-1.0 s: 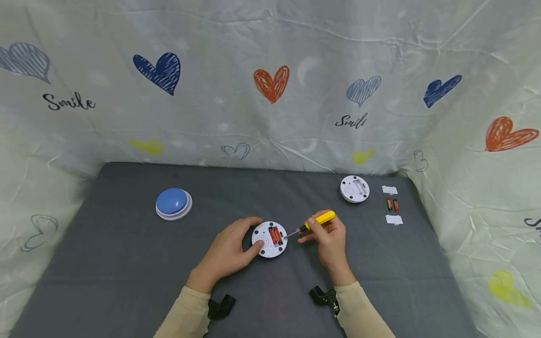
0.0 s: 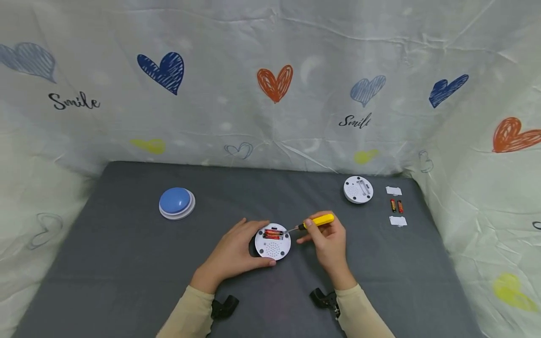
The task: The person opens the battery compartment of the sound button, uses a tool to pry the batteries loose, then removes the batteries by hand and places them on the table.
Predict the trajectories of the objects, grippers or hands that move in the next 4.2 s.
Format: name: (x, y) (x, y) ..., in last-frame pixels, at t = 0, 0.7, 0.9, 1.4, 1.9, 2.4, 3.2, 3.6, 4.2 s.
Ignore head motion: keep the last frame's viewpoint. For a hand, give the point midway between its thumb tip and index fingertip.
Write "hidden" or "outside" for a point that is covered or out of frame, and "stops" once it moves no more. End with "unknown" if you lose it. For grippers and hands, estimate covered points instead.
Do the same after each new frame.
yellow-handled screwdriver: (309, 224) (299, 230) (299, 230) (304, 225) (308, 222) (308, 220) (314, 219) (323, 214) (350, 213)
right hand: (290, 219) (277, 229) (277, 228) (285, 221) (292, 216) (294, 214) (300, 206) (313, 200) (331, 198)

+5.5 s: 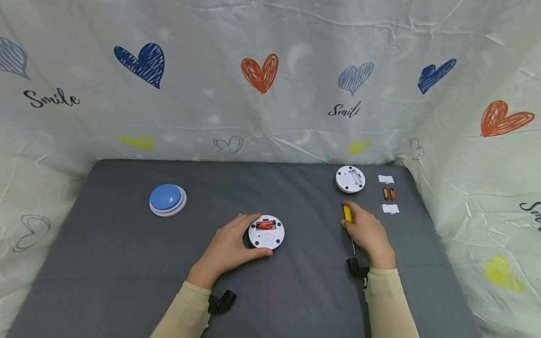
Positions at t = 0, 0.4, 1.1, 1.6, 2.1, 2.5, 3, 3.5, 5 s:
orange and black battery: (265, 223) (265, 223) (265, 223) (265, 223) (265, 223) (265, 223) (269, 227) (271, 229) (275, 233)
right hand: (324, 210) (324, 210) (296, 204) (260, 222) (260, 223) (261, 224) (257, 230) (256, 230) (259, 237)

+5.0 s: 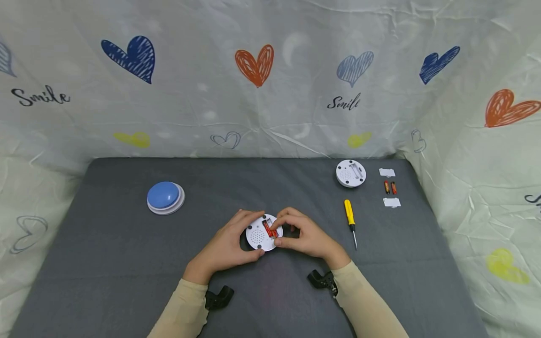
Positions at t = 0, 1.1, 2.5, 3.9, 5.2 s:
orange and black battery: (273, 231) (274, 228) (283, 224) (390, 214) (389, 214)
right hand: (258, 234) (258, 232) (267, 231) (369, 216) (372, 213)

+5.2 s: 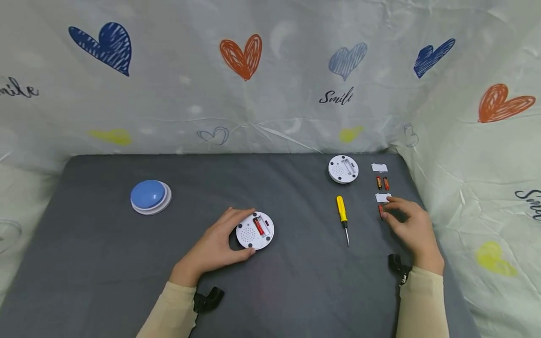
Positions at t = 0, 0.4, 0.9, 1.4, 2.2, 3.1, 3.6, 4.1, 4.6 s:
orange and black battery: (259, 226) (259, 226) (259, 226) (261, 229) (258, 228) (262, 225) (264, 225) (303, 206) (374, 201)
right hand: (364, 210) (321, 208) (246, 225) (241, 228) (240, 232) (242, 227) (244, 228) (281, 212) (347, 203)

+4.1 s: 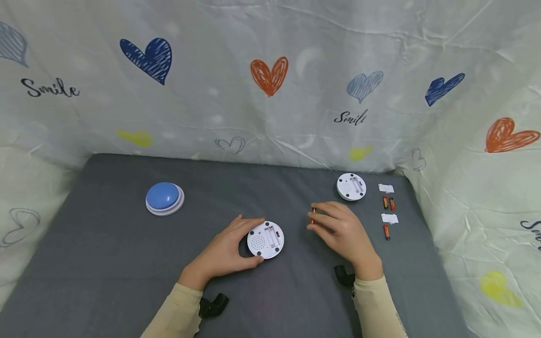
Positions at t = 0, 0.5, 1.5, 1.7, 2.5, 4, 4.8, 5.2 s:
round sound button with white base: (265, 240) (266, 240) (266, 238) (266, 239) (266, 239) (285, 229) (307, 194) (314, 186)
orange and black battery: (314, 217) (382, 217) (396, 232) (396, 233) hidden (395, 236) stops
left hand: (249, 236) (249, 236) (251, 235) (251, 234) (250, 235) (268, 224) (289, 190) (295, 182)
right hand: (291, 221) (355, 217) (373, 232) (372, 231) (363, 222) (271, 228) (295, 195) (301, 187)

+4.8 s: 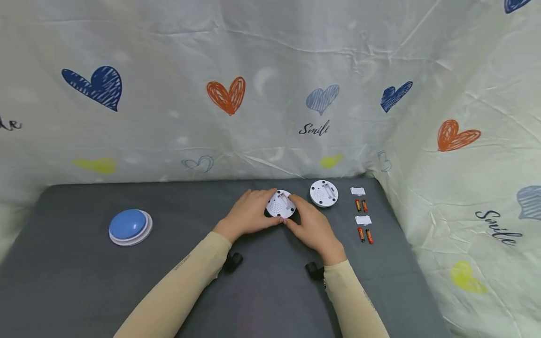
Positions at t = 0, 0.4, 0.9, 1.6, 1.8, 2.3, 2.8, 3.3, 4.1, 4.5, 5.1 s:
round sound button with white base: (281, 205) (287, 196) stops
blue-topped sound button: (130, 226) (130, 226) (130, 226) (130, 226) (130, 226) (130, 226) (130, 226) (134, 225) (136, 226) (138, 228) (162, 230)
left hand: (264, 202) (269, 193) (271, 191) (259, 199) (250, 220) (212, 240) (141, 225) (106, 225) (114, 228) (115, 230) (143, 231)
right hand: (270, 207) (275, 198) (276, 195) (274, 209) (263, 225) (210, 234) (158, 224) (116, 223) (125, 222) (125, 224) (150, 226)

